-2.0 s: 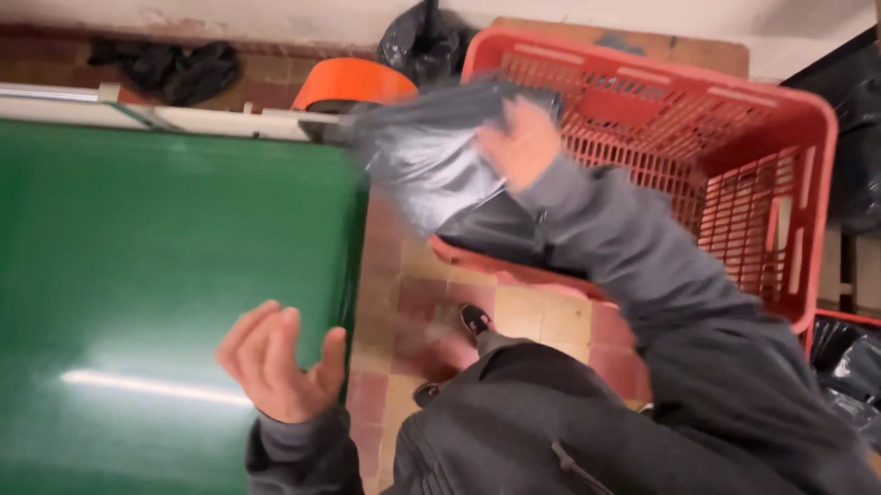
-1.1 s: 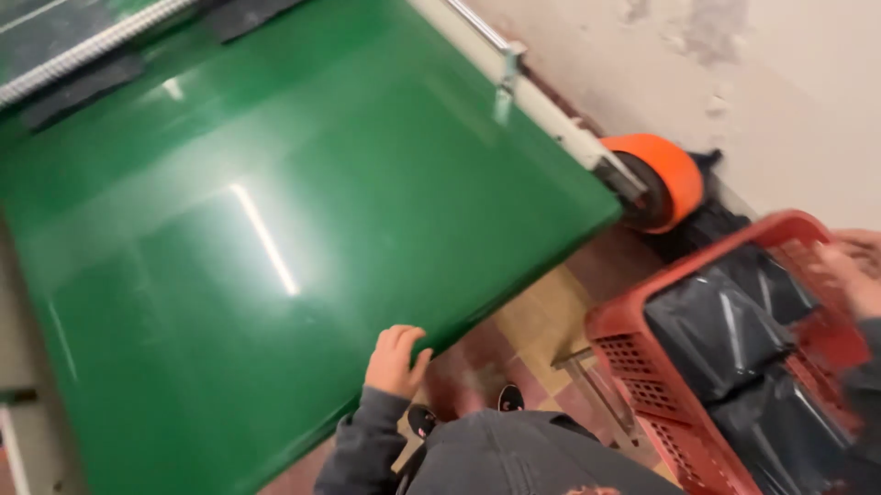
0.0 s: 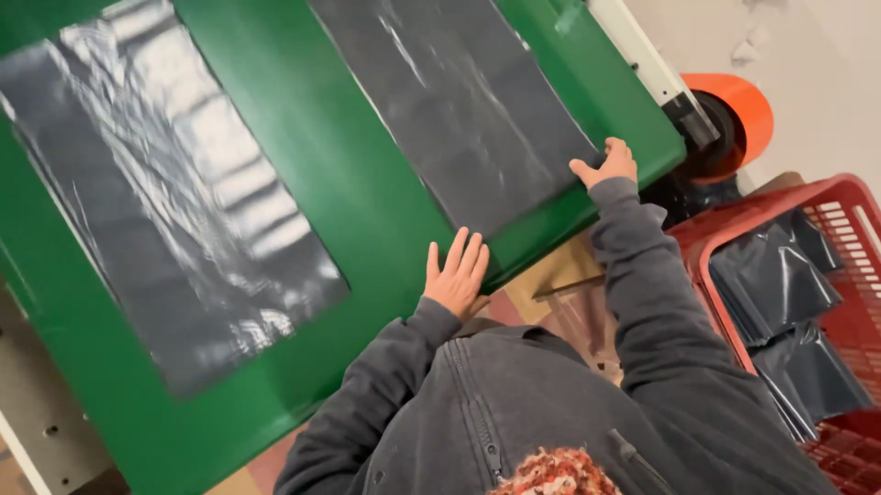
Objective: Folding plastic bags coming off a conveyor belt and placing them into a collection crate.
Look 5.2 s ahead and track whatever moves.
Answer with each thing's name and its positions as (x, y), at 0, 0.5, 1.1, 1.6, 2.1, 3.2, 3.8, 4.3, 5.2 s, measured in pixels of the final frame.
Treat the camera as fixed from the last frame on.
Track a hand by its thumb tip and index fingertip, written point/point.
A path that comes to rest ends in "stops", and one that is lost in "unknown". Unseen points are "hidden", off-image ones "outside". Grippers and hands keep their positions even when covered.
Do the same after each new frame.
dark gray plastic bag: (454, 103) (479, 155) (434, 127) (432, 114) (454, 151) (471, 167) (479, 190) stops
dark gray plastic bag: (168, 199) (168, 199) (168, 199) (168, 199) (168, 199) (168, 199) (178, 332) (170, 348) (229, 250)
left hand: (486, 303)/(482, 247) (497, 292)/(506, 279) (339, 102)/(330, 115) (397, 108)/(397, 116) (338, 168)/(368, 162) (429, 164)/(411, 171) (312, 453)/(256, 428) outside (53, 244)/(18, 240)
right hand: (574, 164)/(609, 139) (621, 190)/(630, 164) (469, 29)/(479, 33) (444, 54)/(443, 30) (529, 156)/(516, 148) (507, 174)/(497, 167) (322, 420)/(284, 381) (333, 413)/(319, 417) (197, 180)/(193, 147)

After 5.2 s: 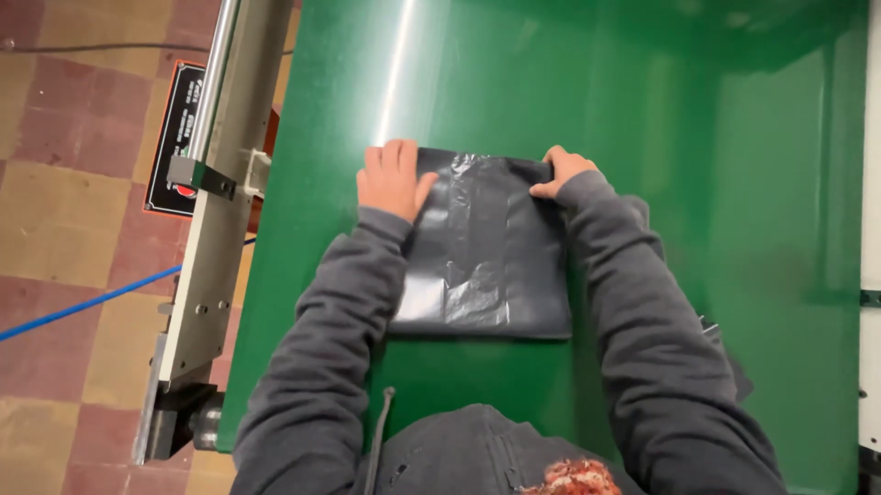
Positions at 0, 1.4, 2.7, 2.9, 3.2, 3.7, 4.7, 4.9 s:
dark gray plastic bag: (730, 364) (730, 364) (685, 385) (737, 429) outside hidden hidden hidden
dark gray plastic bag: (485, 245) (519, 294) (690, 380) (736, 418) outside outside outside outside
left hand: (433, 173)/(413, 149) (503, 273)/(500, 307) (730, 389)/(728, 366) (787, 447)/(805, 437) outside outside outside outside
right hand: (534, 187)/(550, 157) (525, 372)/(518, 352) (770, 439)/(806, 443) outside outside outside outside outside

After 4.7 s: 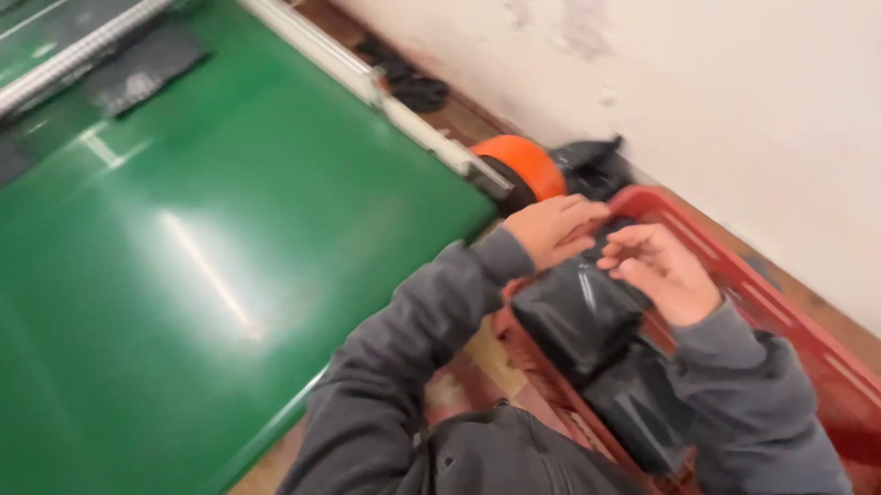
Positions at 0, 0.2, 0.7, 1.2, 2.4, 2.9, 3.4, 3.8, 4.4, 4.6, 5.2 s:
dark gray plastic bag: (145, 69) (145, 69) (145, 69) (285, 254) (282, 275) (273, 266) (277, 257) (309, 259) (336, 263) (317, 272) (317, 278)
dark gray plastic bag: (11, 158) (11, 158) (11, 158) (11, 158) (11, 158) (11, 158) (11, 158) (11, 158) (11, 158) (11, 158) outside
left hand: (586, 248)/(602, 213) (419, 319)/(419, 287) (284, 425)/(268, 397) (321, 396)/(299, 354) (183, 271)/(168, 273) (191, 313)/(243, 284) (264, 323)/(232, 306) (294, 313)/(295, 309) (274, 280)/(262, 287) (235, 340)/(220, 336) outside
right hand: (629, 262)/(617, 238) (468, 285)/(458, 264) (378, 291)/(389, 271) (420, 272)/(450, 252) (279, 210)/(276, 184) (303, 227)/(289, 225) (337, 240)/(325, 234) (319, 321)/(298, 312) (368, 267)/(375, 259) (316, 273)/(320, 253) outside

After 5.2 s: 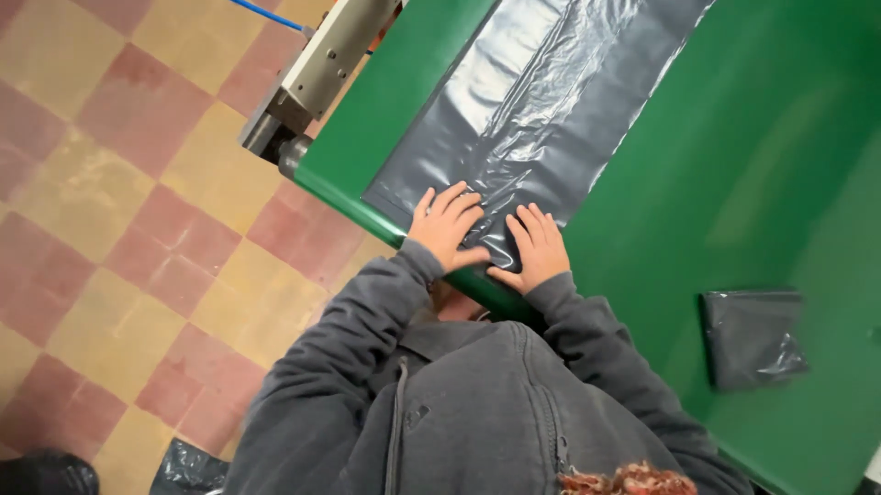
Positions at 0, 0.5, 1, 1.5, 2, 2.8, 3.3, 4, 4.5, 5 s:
dark gray plastic bag: (753, 338) (753, 338) (753, 338) (753, 338) (753, 338) (753, 338) (753, 338) (753, 338) (732, 296) (836, 405)
dark gray plastic bag: (537, 110) (517, 136) (520, 151) (579, 117) (581, 100) (576, 91) (568, 154) (685, 265) (699, 277) (752, 333)
left hand: (484, 256)/(479, 210) (463, 287)/(479, 240) (437, 274)/(442, 224) outside outside (501, 89)/(521, 59) (566, 78)/(549, 122) (705, 230)/(709, 219) (732, 265)/(728, 244) (795, 354)/(836, 359)
right hand: (491, 271)/(511, 215) (537, 295)/(552, 255) (524, 288)/(523, 278) (681, 115)/(703, 106) (654, 72)/(674, 60) (613, 154)/(623, 131) (558, 190)/(552, 180) (726, 291)/(765, 310) (745, 305)/(774, 321) (800, 376)/(838, 365)

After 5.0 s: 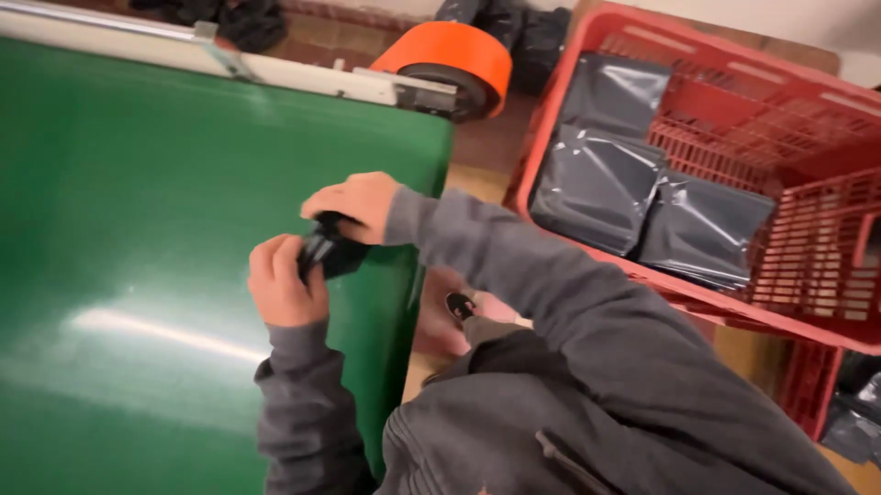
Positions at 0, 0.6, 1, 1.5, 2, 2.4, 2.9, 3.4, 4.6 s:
dark gray plastic bag: (330, 245) (602, 135) (643, 82) (643, 82) (643, 82) (643, 82) hidden hidden hidden
dark gray plastic bag: hidden hidden outside outside (256, 281) (272, 316) (288, 267) (282, 287) (312, 278)
left hand: (315, 260)/(298, 238) (359, 345)/(339, 327) (354, 357)/(349, 360) (397, 377)/(355, 358) (399, 369)/(353, 345) (382, 420)/(376, 406) (157, 338)/(158, 336) (188, 327)/(166, 328) (315, 369)/(309, 367)
right hand: (340, 229)/(310, 213) (637, 151)/(636, 142) (704, 23)/(709, 16) (394, 228)/(386, 199) (417, 211)/(445, 159) (418, 238)/(399, 213) (206, 187)/(217, 195) (226, 225)/(211, 203) (322, 356)/(291, 358)

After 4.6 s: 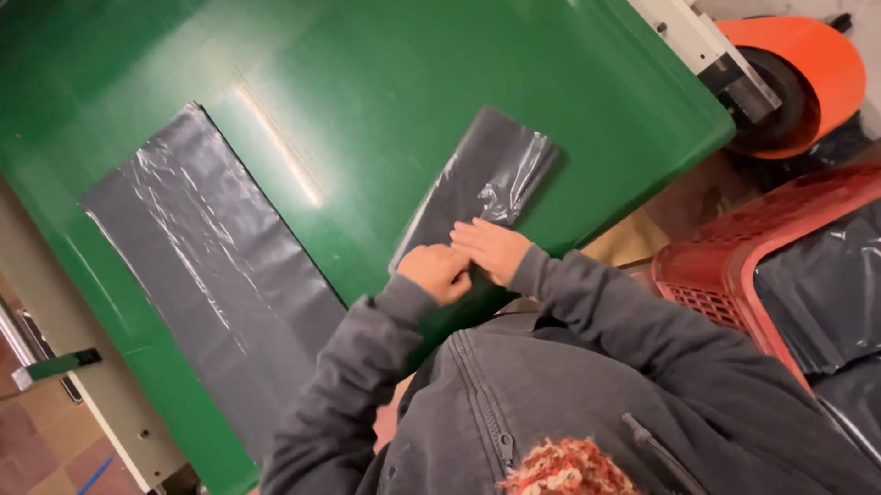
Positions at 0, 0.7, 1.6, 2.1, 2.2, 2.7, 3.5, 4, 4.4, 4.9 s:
dark gray plastic bag: (479, 190) (532, 195) (525, 193) stops
dark gray plastic bag: (213, 275) (213, 275) (268, 326) (261, 331) (277, 341) (301, 237) (284, 246) (284, 303) (339, 309) (371, 281)
left hand: (460, 270)/(454, 264) (482, 206)/(468, 207) (353, 482)/(300, 463) outside outside (134, 305)/(126, 304) (129, 275)/(182, 262) (187, 398)/(140, 382) (303, 403)/(303, 388) (312, 311)/(291, 310)
right hand: (476, 263)/(453, 244) (548, 201)/(554, 196) (375, 450)/(321, 421) (325, 441)/(309, 441) (340, 440)/(326, 444) (266, 198)/(270, 190) (215, 214)/(209, 197) (299, 309)/(277, 311) (314, 409)/(283, 399) (386, 303)/(383, 306)

